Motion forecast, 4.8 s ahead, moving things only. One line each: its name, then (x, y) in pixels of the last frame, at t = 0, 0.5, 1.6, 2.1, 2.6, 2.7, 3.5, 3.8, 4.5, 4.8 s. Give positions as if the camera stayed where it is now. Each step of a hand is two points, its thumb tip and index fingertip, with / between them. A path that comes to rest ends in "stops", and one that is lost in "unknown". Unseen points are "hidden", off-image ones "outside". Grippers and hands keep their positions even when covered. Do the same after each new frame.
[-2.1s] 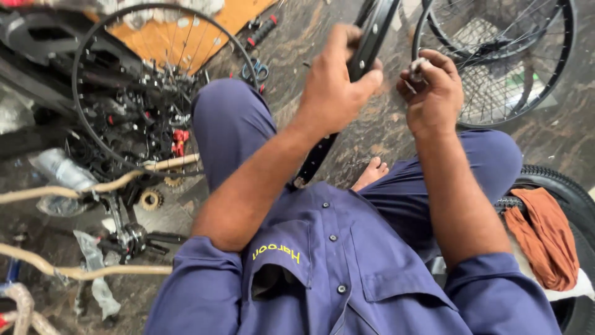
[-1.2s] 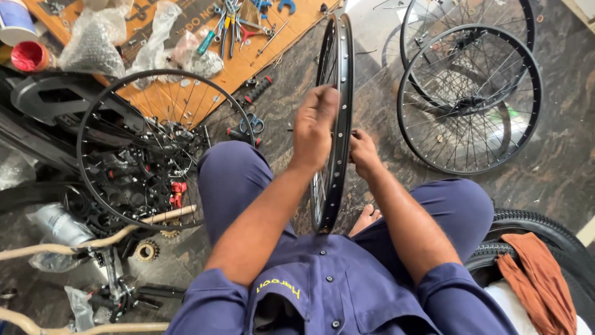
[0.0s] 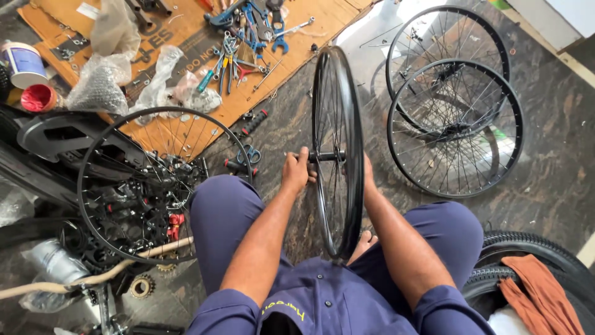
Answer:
black spoked bicycle wheel: (331, 156) (331, 160) (333, 173) (329, 162) (324, 165) (319, 159) (303, 166) (304, 160) (295, 177) (296, 178)
small round silver spoke wrench: hidden hidden (342, 168) hidden hidden hidden (301, 200) hidden hidden hidden
left hand: (305, 146)/(303, 158) (303, 149)/(302, 160) (328, 139)/(311, 134) (328, 146)/(304, 136) (305, 174)/(285, 152) (301, 170)/(284, 148) (292, 165)/(267, 133) (307, 183)/(282, 143) (261, 151)/(246, 125) (250, 187)/(222, 161)
right hand: (352, 149)/(346, 152) (355, 156)/(348, 159) (341, 166)/(343, 171) (383, 181)/(400, 161) (390, 120)/(399, 100) (377, 120)/(393, 101) (299, 199)/(301, 208) (303, 188)/(301, 195) (310, 181)/(311, 192) (307, 186)/(320, 187)

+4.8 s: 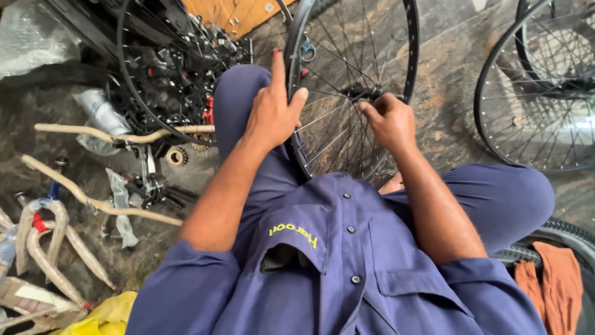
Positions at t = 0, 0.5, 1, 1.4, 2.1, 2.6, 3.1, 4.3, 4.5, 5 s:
black spoked bicycle wheel: (356, 92) (380, 99) (382, 110) (382, 114) (383, 114) (385, 115) (381, 115) (383, 116) (381, 111) (378, 102)
small round silver spoke wrench: hidden (359, 101) (331, 120) (330, 118) (338, 112) (329, 116) (331, 117) (324, 120) (322, 122) (316, 126)
left hand: (303, 92)/(275, 52) (332, 75)/(324, 50) (333, 72)/(325, 56) (336, 76)/(327, 57) (337, 80)/(324, 57) (339, 78)/(327, 70) (340, 79)/(327, 66) (324, 64)/(323, 60) (324, 60)/(320, 65) (330, 66)/(325, 56)
right hand: (364, 107)/(378, 110) (353, 103)/(358, 102) (324, 131)/(331, 119) (324, 130)/(330, 118) (334, 125)/(340, 115) (329, 131)/(332, 118) (335, 129)/(333, 118) (316, 132)/(323, 114) (320, 120)/(322, 116) (319, 129)/(307, 115)

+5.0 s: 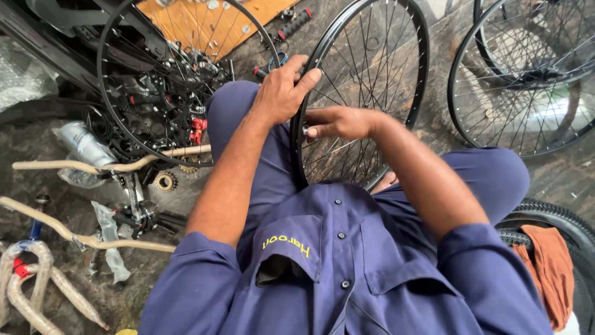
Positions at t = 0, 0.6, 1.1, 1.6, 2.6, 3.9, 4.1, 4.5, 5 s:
black spoked bicycle wheel: (365, 105) (365, 116) (368, 114) (366, 113) (373, 110) (369, 121) (370, 118) stops
left hand: (316, 72)/(310, 62) (317, 76)/(306, 69) (319, 74)/(310, 69) (320, 78)/(308, 74) (320, 71)/(310, 61) (321, 78)/(306, 69) stops
right hand: (309, 134)/(296, 120) (309, 141)/(314, 131) (307, 136)/(310, 125) (308, 145)/(297, 125) (311, 144)/(312, 123) (308, 142)/(309, 137) (316, 148)/(316, 135) (308, 150)/(311, 136) (309, 147)/(304, 126)

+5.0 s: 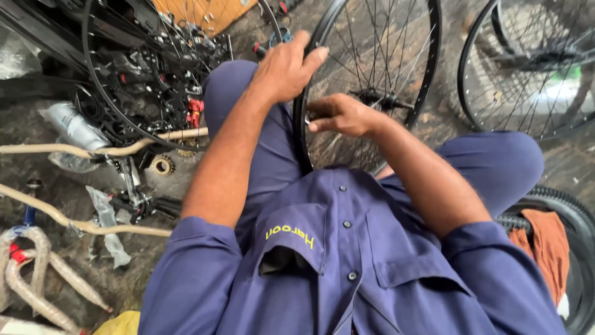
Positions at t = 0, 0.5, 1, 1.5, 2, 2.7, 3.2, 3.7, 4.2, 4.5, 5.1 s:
small round silver spoke wrench: (309, 119) (311, 119) (312, 123) (309, 121) (311, 134) (311, 105) (306, 113) (309, 117) (312, 113) (313, 122) (311, 119)
left hand: (324, 50)/(306, 45) (323, 55)/(306, 52) (324, 60)/(310, 50) (323, 54)/(305, 49) (318, 31)/(316, 35) (319, 38)/(295, 57) (319, 42)/(301, 56) (323, 47)/(305, 49) (324, 45)/(307, 48) (324, 49)/(307, 49) (326, 52)/(309, 49)
right hand: (309, 130)/(304, 108) (319, 126)/(314, 114) (310, 137)/(306, 120) (311, 130)/(300, 117) (311, 135)/(313, 133) (310, 122)/(307, 92) (313, 124)/(308, 104) (309, 129)/(313, 117) (314, 130)/(314, 109) (313, 133)/(315, 120) (308, 128)/(313, 117)

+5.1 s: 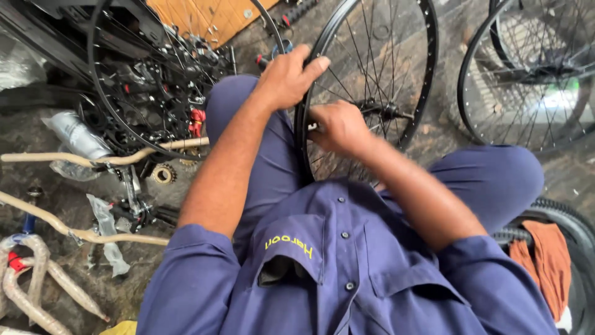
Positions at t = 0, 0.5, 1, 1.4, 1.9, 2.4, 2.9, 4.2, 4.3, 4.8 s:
left hand: (327, 60)/(310, 57) (324, 57)/(306, 60) (324, 46)/(321, 43) (318, 39)/(308, 62) (326, 46)/(308, 49) (324, 45)/(305, 48) (324, 55)/(310, 46) (325, 55)/(308, 54) (325, 56)/(306, 56) (329, 52)/(312, 42)
right hand: (310, 134)/(314, 123) (317, 134)/(303, 119) (315, 143)/(313, 140) (317, 125)/(319, 110) (311, 118)/(311, 114) (309, 122)/(313, 112) (317, 132)/(308, 113) (312, 129)/(316, 113) (313, 132)/(310, 111) (311, 137)/(311, 117)

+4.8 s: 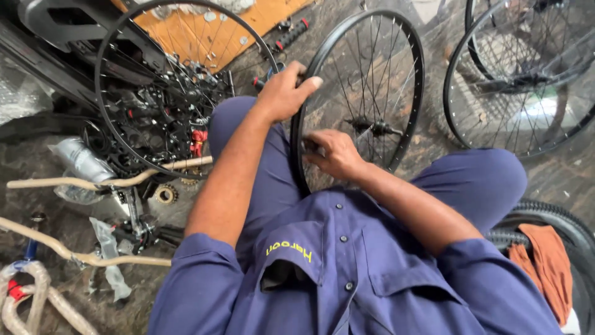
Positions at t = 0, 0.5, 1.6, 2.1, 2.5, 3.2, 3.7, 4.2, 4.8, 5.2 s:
small round silver spoke wrench: (311, 146) (322, 128) (308, 138) (312, 132) (313, 133) hidden hidden (309, 141) (316, 139) (322, 137)
left hand: (319, 81)/(305, 73) (323, 81)/(306, 84) (317, 80)/(300, 89) (318, 82)/(301, 90) (319, 84)/(302, 93) (320, 83)/(300, 91) (317, 84)/(303, 77) (317, 87)/(304, 82) (323, 74)/(316, 71) (321, 82)/(305, 82)
right hand: (306, 157)/(306, 138) (326, 139)/(329, 127) (313, 148)/(307, 133) (309, 144)/(306, 132) (314, 140)/(314, 127) (309, 142)/(310, 136) (307, 142)/(310, 135) (312, 155)/(308, 131) (317, 182)/(315, 169) (325, 148)/(328, 139)

